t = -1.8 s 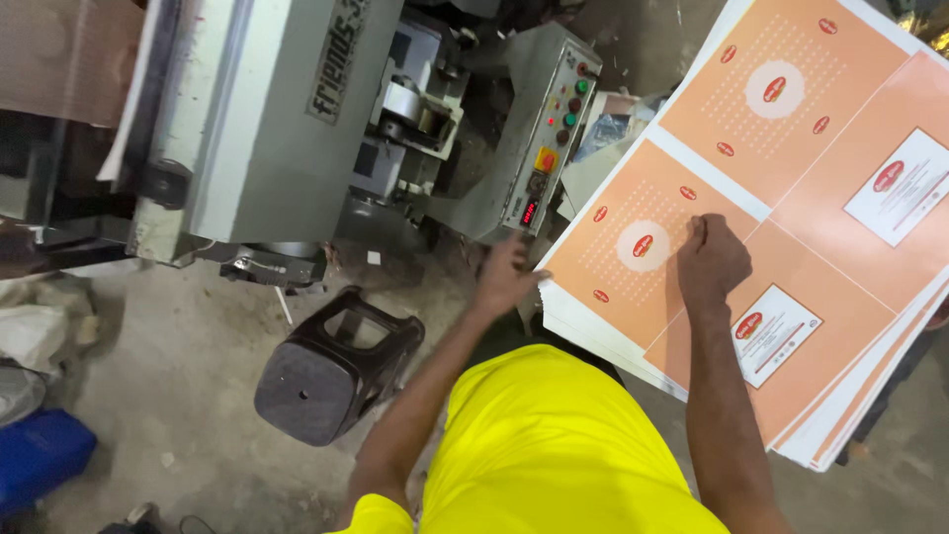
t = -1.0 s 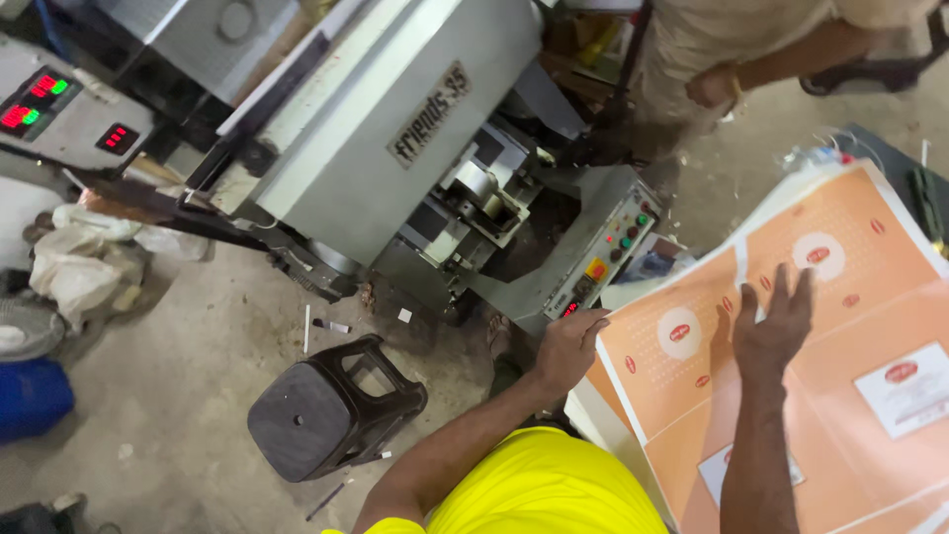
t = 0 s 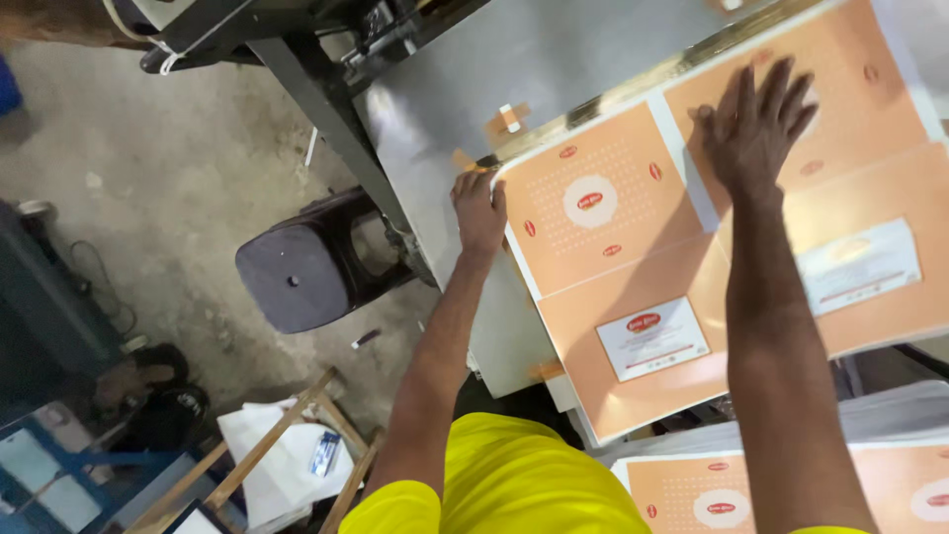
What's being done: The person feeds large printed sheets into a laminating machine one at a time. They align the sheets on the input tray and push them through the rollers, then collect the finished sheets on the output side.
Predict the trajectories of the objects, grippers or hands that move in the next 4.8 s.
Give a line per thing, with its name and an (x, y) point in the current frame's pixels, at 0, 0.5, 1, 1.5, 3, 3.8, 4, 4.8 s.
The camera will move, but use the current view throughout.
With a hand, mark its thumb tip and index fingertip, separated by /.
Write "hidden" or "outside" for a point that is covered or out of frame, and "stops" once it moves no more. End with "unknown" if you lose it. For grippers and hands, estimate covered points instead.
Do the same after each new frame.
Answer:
orange printed sheet: (722, 237) (669, 168) hidden hidden hidden hidden hidden hidden
orange printed sheet: (741, 495) (741, 495) (741, 495) outside (671, 215) hidden hidden (535, 121)
orange printed sheet: hidden hidden hidden hidden (751, 502) (751, 502) (786, 515) (822, 499)
left hand: (500, 184)/(493, 172) (385, 117)/(381, 101) (643, 458)/(661, 404) (638, 506)/(647, 498) (457, 168)/(450, 159) (638, 469)/(655, 423) (626, 466)/(649, 451) (691, 421)/(702, 400)
right hand: (692, 97)/(746, 43) (824, 264)/(889, 236) (720, 486)/(720, 489) (759, 489)/(763, 486) (693, 141)/(747, 84) (728, 470)/(728, 468) (739, 473)/(738, 471) outside

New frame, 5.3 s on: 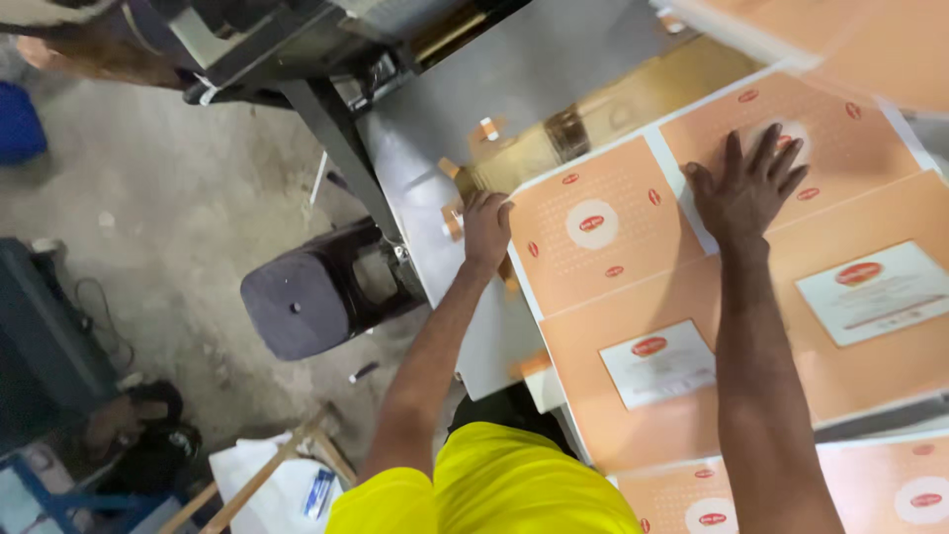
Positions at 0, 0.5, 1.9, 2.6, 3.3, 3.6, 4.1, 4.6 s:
orange printed sheet: (719, 270) (647, 219) hidden (660, 5) hidden hidden hidden hidden
orange printed sheet: (830, 492) (830, 492) outside (756, 289) (635, 210) (620, 145) hidden hidden
orange printed sheet: hidden hidden hidden (792, 494) (792, 494) (792, 494) (792, 494) (780, 510)
left hand: (512, 204)/(509, 197) (441, 173)/(434, 166) (669, 513)/(681, 510) (540, 197)/(535, 192) (427, 170)/(423, 160) (444, 190)/(449, 177) (616, 468)/(638, 442) (647, 500)/(653, 495)
right hand: (682, 161)/(731, 126) (673, 187)/(717, 136) (805, 485)/(851, 495) (780, 149)/(844, 109) (687, 221)/(731, 178) (775, 430)/(784, 436) (725, 463)/(725, 463) (765, 479)/(789, 480)

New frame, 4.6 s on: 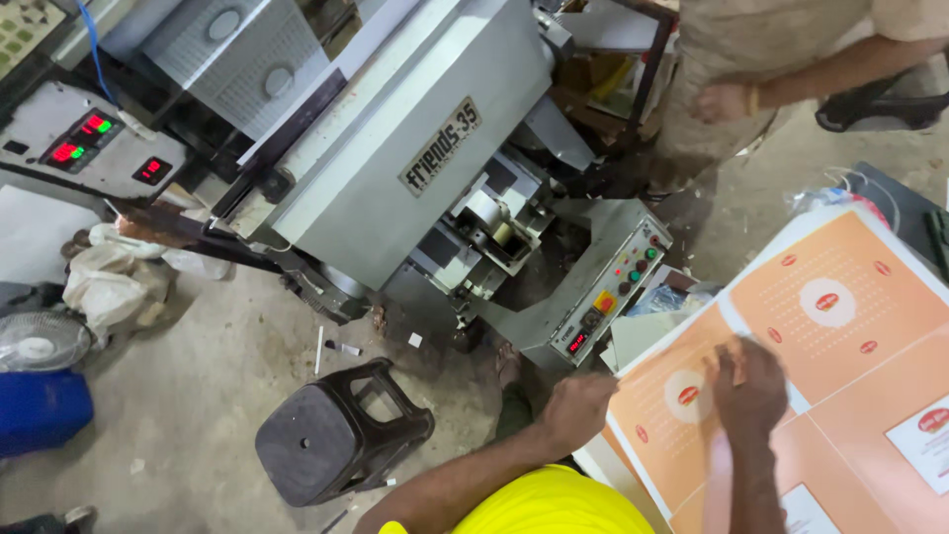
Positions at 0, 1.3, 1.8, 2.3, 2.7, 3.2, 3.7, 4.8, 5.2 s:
orange printed sheet: (801, 412) (543, 245) (437, 146) (437, 146) (437, 146) (437, 146) hidden hidden hidden
orange printed sheet: hidden (823, 429) (823, 429) (823, 429) (801, 419) (673, 280) (563, 235) hidden hidden
left hand: (613, 395)/(617, 389) (404, 273)/(396, 271) (375, 230)/(376, 216) (606, 419)/(606, 382) (603, 408)/(607, 400) (471, 225)/(474, 220) (433, 272)/(429, 268) (584, 384)/(572, 332) (592, 419)/(594, 397)
right hand: (720, 352)/(737, 341) (505, 188)/(511, 154) (702, 330)/(705, 326) (706, 377)/(709, 384) (719, 366)/(730, 360) (666, 144)/(709, 100) (499, 186)/(511, 158) (689, 385)/(691, 390) (685, 359)/(690, 362)

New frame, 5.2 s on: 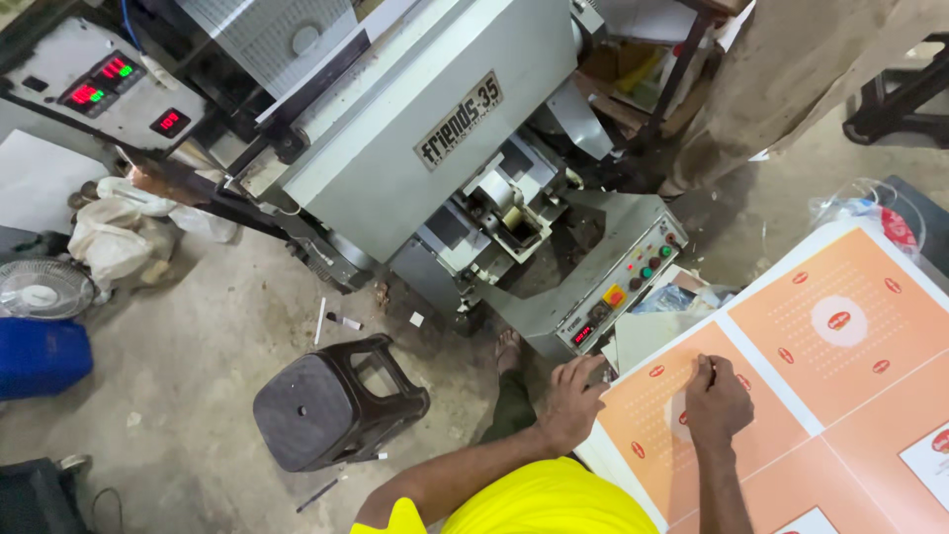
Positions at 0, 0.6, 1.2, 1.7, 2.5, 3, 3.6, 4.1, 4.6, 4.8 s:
orange printed sheet: (819, 423) (804, 406) (626, 249) (563, 231) hidden hidden (430, 97) (430, 97) hidden hidden
orange printed sheet: hidden hidden (781, 457) (781, 457) (781, 457) (825, 436) (799, 434) (772, 470) (797, 454) (807, 454)
left hand: (602, 408)/(607, 386) (617, 355)/(623, 339) (454, 245)/(450, 242) (396, 238)/(393, 239) (616, 416)/(617, 369) (616, 419)/(615, 405) (248, 238)/(238, 224) (106, 143)/(122, 132) (439, 314)/(440, 300) (585, 378)/(589, 367)
right hand: (703, 356)/(708, 359) (752, 300)/(783, 292) (547, 164)/(567, 135) (529, 166)/(537, 127) (707, 371)/(711, 375) (705, 370)/(712, 370) (643, 437)/(656, 417) (661, 456)/(685, 458) (666, 445)/(668, 454) (673, 438)/(667, 456)

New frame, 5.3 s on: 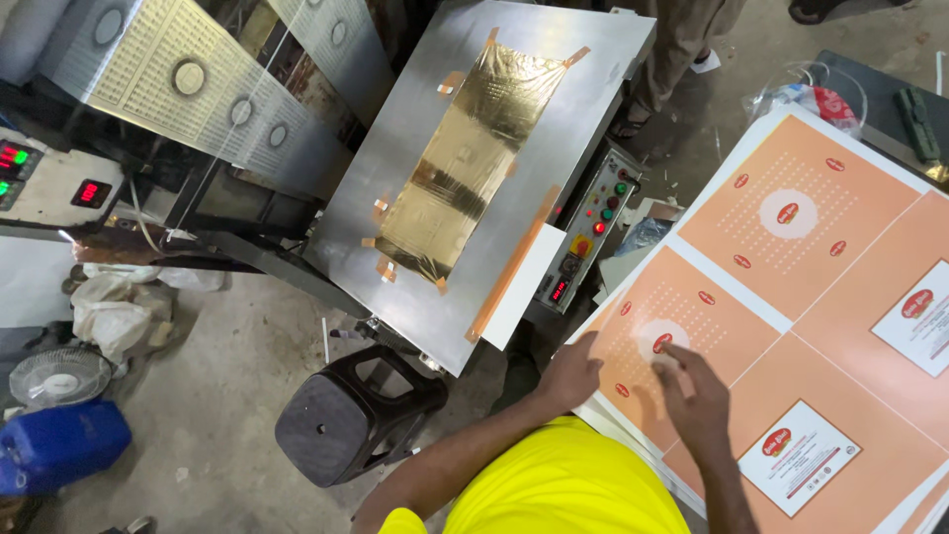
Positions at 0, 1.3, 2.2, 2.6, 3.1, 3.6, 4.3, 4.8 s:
orange printed sheet: (793, 338) (564, 204) (513, 197) (496, 191) stops
orange printed sheet: hidden (749, 311) (749, 311) (749, 311) (749, 311) (749, 311) (793, 355) (798, 364)
left hand: (602, 363)/(603, 340) (411, 244)/(404, 241) (360, 261)/(350, 255) (329, 336)/(316, 330) (439, 469)/(436, 460) (447, 451)/(456, 445) (576, 375)/(567, 339) (577, 361)/(576, 351)
right hand: (658, 368)/(664, 347) (467, 154)/(470, 124) (637, 191)/(644, 180) (610, 224)/(603, 225) (592, 218)/(594, 221) (624, 208)/(635, 205) (784, 449)/(783, 461) outside

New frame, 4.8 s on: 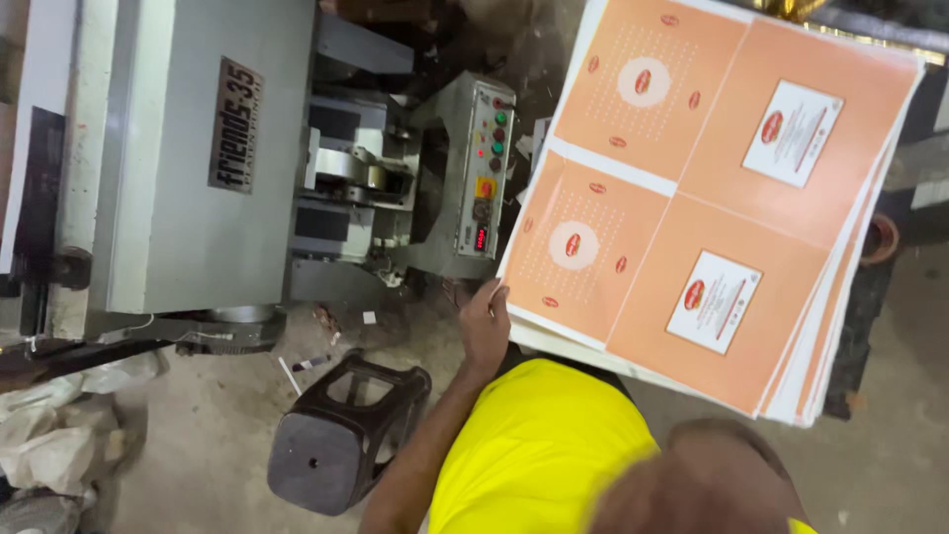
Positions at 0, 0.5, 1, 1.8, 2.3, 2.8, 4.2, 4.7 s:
orange printed sheet: (685, 200) (655, 195) (434, 116) (365, 161) (182, 211) hidden hidden hidden
orange printed sheet: hidden hidden (605, 266) (605, 266) (605, 266) (605, 266) (393, 154) (294, 155)
left hand: (503, 287)/(498, 278) (468, 251)/(467, 240) (271, 194)/(270, 187) (275, 270)/(268, 272) (201, 265)/(191, 255) (528, 313)/(504, 279) (314, 261)/(308, 260) (235, 275)/(225, 273)
right hand: (632, 516)/(618, 513) (589, 139)/(609, 104) outside (293, 137)/(267, 96) (574, 212)/(569, 212) (613, 223)/(618, 227) (316, 138)/(315, 103) (356, 131)/(337, 101)

